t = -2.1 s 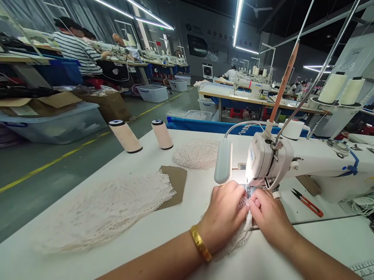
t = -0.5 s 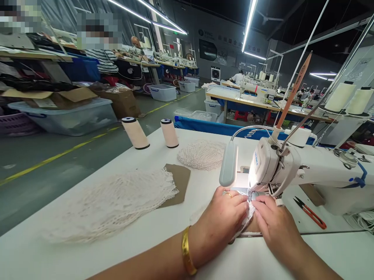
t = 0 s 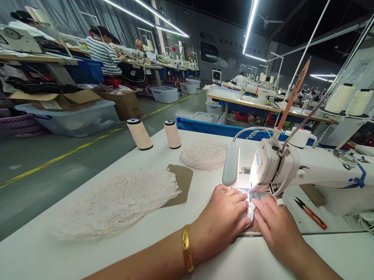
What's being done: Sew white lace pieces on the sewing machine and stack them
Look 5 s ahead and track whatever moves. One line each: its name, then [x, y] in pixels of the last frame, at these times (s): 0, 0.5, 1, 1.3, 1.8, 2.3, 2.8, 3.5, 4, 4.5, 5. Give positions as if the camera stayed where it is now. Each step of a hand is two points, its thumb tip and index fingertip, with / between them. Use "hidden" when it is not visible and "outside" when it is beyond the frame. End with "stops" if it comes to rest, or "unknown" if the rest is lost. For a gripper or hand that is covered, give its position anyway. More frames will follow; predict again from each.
white lace piece: [249, 206] [249, 200] [248, 201] [248, 211] [245, 201] [245, 198] [244, 192] [246, 192] [251, 231] [253, 218] [256, 210]
left hand: [249, 219]/[245, 219] [239, 201]/[243, 206] [250, 204]/[245, 210] [248, 212]/[247, 220] [243, 217]/[246, 230] [244, 217]/[249, 227] [245, 209]/[248, 217] [244, 201]/[242, 205] [235, 202]/[242, 208] [247, 216]/[253, 222] [245, 214]/[253, 221]
right hand: [261, 212]/[250, 206] [256, 203]/[254, 211] [255, 204]/[253, 211] [257, 213]/[256, 223] [260, 217]/[254, 221] [264, 218]/[254, 223] [261, 213]/[252, 213] [257, 214]/[249, 210] [264, 214]/[262, 221] [266, 218]/[254, 220] [265, 217]/[254, 219]

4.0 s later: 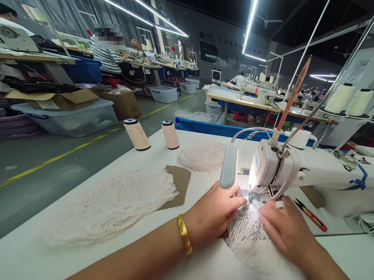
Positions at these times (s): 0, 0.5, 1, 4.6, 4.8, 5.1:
white lace piece: [250, 233] [253, 220] [255, 212] hidden hidden hidden
white lace piece: hidden hidden hidden [154, 198] [171, 202] [243, 267]
left hand: [234, 204]/[241, 210] [246, 218]/[252, 225] [245, 216]/[253, 223] [147, 211]/[137, 217] [172, 213]/[168, 218] [228, 224]/[224, 220]
right hand: [264, 216]/[262, 223] [266, 220]/[254, 222] [265, 219]/[254, 221] unknown

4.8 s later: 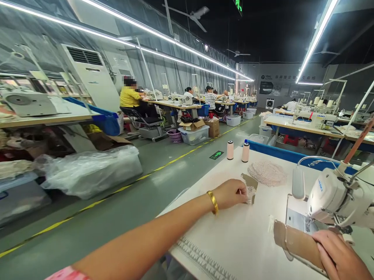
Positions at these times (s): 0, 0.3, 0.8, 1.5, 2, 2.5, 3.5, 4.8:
white lace piece: [248, 194] [301, 277] [308, 271] [312, 271] [313, 270] [309, 273] [310, 258] [311, 227]
left hand: [249, 202]/[246, 205] [288, 228]/[284, 225] [309, 244]/[299, 232] [310, 239]/[302, 244] [311, 237]/[305, 241] [300, 231]/[300, 236] [303, 236]/[304, 240] unknown
right hand: [320, 245]/[310, 238] [316, 243]/[306, 238] [313, 246]/[314, 254] [313, 241]/[313, 247] [317, 241]/[316, 247] [313, 234]/[312, 241] [324, 241]/[309, 231] [320, 230]/[316, 239]

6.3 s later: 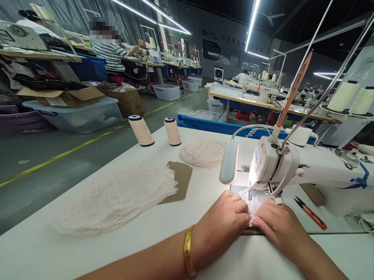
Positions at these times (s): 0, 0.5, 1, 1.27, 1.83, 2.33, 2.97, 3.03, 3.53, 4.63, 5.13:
white lace piece: [253, 202] [254, 205] [253, 200] [250, 202] [249, 194] [247, 191] [245, 187] [245, 188] [240, 218] [249, 218] [249, 205]
left hand: [254, 219]/[247, 229] [251, 207]/[248, 213] [251, 208]/[248, 219] [246, 227]/[245, 239] [245, 211]/[249, 219] [244, 209]/[248, 216] [245, 200]/[246, 207] [245, 200]/[245, 204] [238, 206]/[236, 215] [245, 210]/[250, 214] [245, 223]/[245, 236]
right hand: [255, 217]/[264, 229] [257, 213]/[252, 203] [260, 206]/[254, 213] [254, 232]/[257, 236] [257, 217]/[254, 222] [258, 215]/[254, 220] [259, 209]/[252, 202] [260, 209]/[252, 201] [263, 218]/[251, 222] [269, 216]/[254, 217] [265, 219]/[251, 222]

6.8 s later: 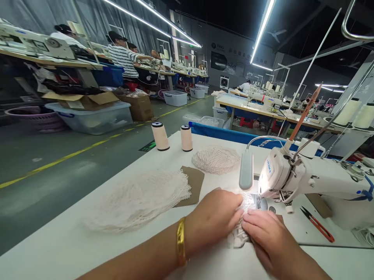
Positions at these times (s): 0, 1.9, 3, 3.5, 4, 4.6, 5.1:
white lace piece: hidden [252, 254] [272, 260] [264, 247] [263, 231] [264, 224] [266, 215]
left hand: [238, 210]/[231, 217] [256, 214]/[257, 223] [251, 220]/[253, 223] [258, 220]/[254, 231] [256, 217]/[257, 222] [258, 213]/[259, 218] [255, 217]/[259, 217]
right hand: [257, 236]/[242, 226] [264, 225]/[265, 233] [265, 215]/[266, 221] [268, 224]/[260, 230] [268, 217]/[258, 217] [270, 215]/[259, 210] [270, 213]/[265, 217]

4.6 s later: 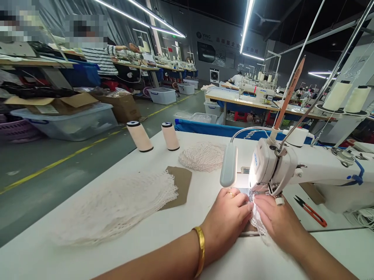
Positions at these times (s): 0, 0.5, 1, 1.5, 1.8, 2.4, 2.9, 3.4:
white lace piece: [257, 218] [259, 209] [257, 205] [257, 200] [257, 198] [253, 202] [244, 202] [245, 204]
left hand: [250, 208]/[252, 212] [247, 212]/[252, 211] [247, 216]/[251, 226] [246, 211]/[252, 218] [245, 217]/[252, 219] [243, 195]/[248, 199] [240, 216]/[232, 224] [248, 219]/[245, 228]
right hand: [263, 208]/[252, 204] [262, 206]/[258, 211] [257, 226]/[260, 235] [259, 219]/[256, 226] [260, 217]/[254, 221] [260, 210]/[252, 203] [262, 215]/[251, 210] [266, 215]/[256, 220]

